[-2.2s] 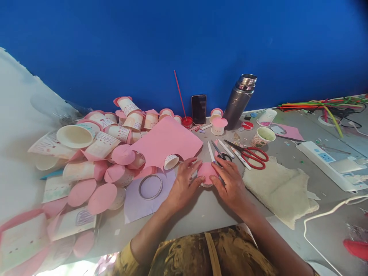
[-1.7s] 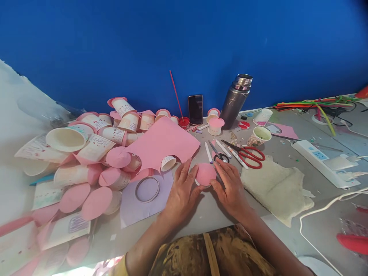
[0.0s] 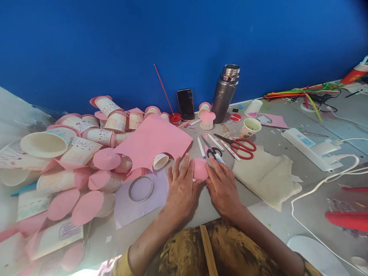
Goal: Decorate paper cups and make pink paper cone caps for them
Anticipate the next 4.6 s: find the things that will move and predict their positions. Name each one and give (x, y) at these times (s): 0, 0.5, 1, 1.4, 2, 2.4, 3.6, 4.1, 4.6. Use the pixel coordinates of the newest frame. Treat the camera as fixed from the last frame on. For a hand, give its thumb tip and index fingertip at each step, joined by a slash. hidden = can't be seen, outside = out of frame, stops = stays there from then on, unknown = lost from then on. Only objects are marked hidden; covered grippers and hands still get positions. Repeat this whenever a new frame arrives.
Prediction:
decorated paper cup with pink cone cap: (200, 170) (198, 172) (198, 172) (198, 174) (198, 174) (198, 174) (193, 182) (192, 183) (189, 200)
left hand: (196, 178)/(194, 162) (190, 174)/(193, 163) (199, 184)/(193, 162) (201, 192)/(191, 165) (201, 194)/(191, 167) (200, 197)/(192, 169) (186, 183)/(189, 167) (172, 201)/(178, 188) (153, 198)/(176, 183)
right hand: (208, 178)/(204, 162) (206, 182)/(202, 164) (205, 183)/(203, 164) (206, 185)/(208, 164) (205, 186)/(206, 165) (203, 187)/(207, 166) (214, 191)/(212, 184) (207, 193)/(213, 202) (205, 209)/(214, 216)

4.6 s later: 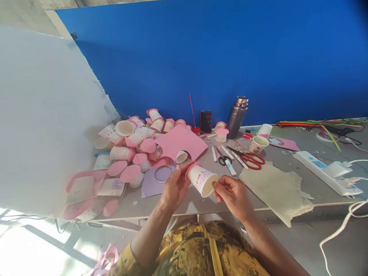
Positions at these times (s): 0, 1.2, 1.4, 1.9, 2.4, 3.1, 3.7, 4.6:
decorated paper cup with pink cone cap: (201, 179) (139, 145) (134, 147) (146, 134) (149, 134) (155, 141) (167, 122) (165, 120)
left hand: (180, 163)/(194, 163) (131, 155)/(135, 161) (127, 155)/(132, 163) (142, 142)/(142, 148) (144, 137)/(148, 146) (149, 146)/(152, 155) (157, 145)/(164, 151) (164, 153)/(168, 160)
right hand: (212, 182)/(218, 193) (202, 161)/(201, 165) unknown

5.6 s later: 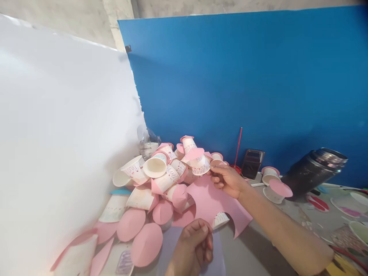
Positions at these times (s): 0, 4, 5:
decorated paper cup with pink cone cap: (197, 161) (181, 147) (181, 147)
plain white paper cup: hidden (284, 241) (260, 240)
left hand: (209, 225)/(209, 234) (273, 228)/(262, 239) (257, 227)/(262, 232)
right hand: (207, 168)/(212, 169) outside/(293, 232) (343, 266)/(335, 269)

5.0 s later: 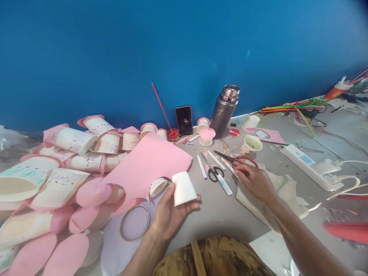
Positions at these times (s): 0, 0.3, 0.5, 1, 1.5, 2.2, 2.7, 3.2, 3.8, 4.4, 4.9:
plain white paper cup: (183, 189) (185, 192) (189, 196) (186, 193) (183, 190) (183, 190) (183, 191) stops
white marker with purple end: (216, 160) (216, 160) (216, 160) (211, 157) (208, 167) (209, 190) (205, 192) (206, 190) (206, 189) (207, 189) (204, 198)
left hand: (178, 181)/(188, 180) (180, 183)/(190, 180) (186, 188)/(194, 185) (182, 184)/(192, 182) (175, 184)/(189, 179) (176, 182)/(188, 179) (177, 182)/(187, 179) (178, 183)/(189, 179) (178, 183)/(191, 179) (178, 184)/(189, 180) (178, 183)/(187, 181)
right hand: (237, 170)/(235, 173) (228, 169)/(228, 174) (221, 162)/(221, 164) (216, 162)/(213, 156) (210, 166)/(203, 167) (203, 190)/(203, 191) (200, 193)/(200, 194) (202, 191)/(201, 192) (201, 190)/(200, 190) (202, 189)/(201, 189) (200, 197)/(198, 198)

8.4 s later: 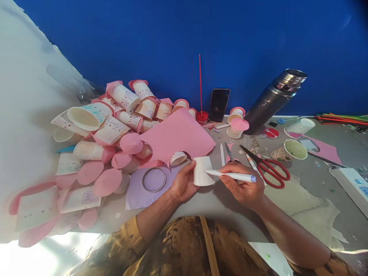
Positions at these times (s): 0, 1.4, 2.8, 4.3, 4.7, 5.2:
right hand: (223, 174)/(221, 175) (222, 177)/(218, 179) (224, 173)/(222, 176) (226, 176)/(224, 182) (226, 176)/(225, 183) (222, 177)/(220, 180)

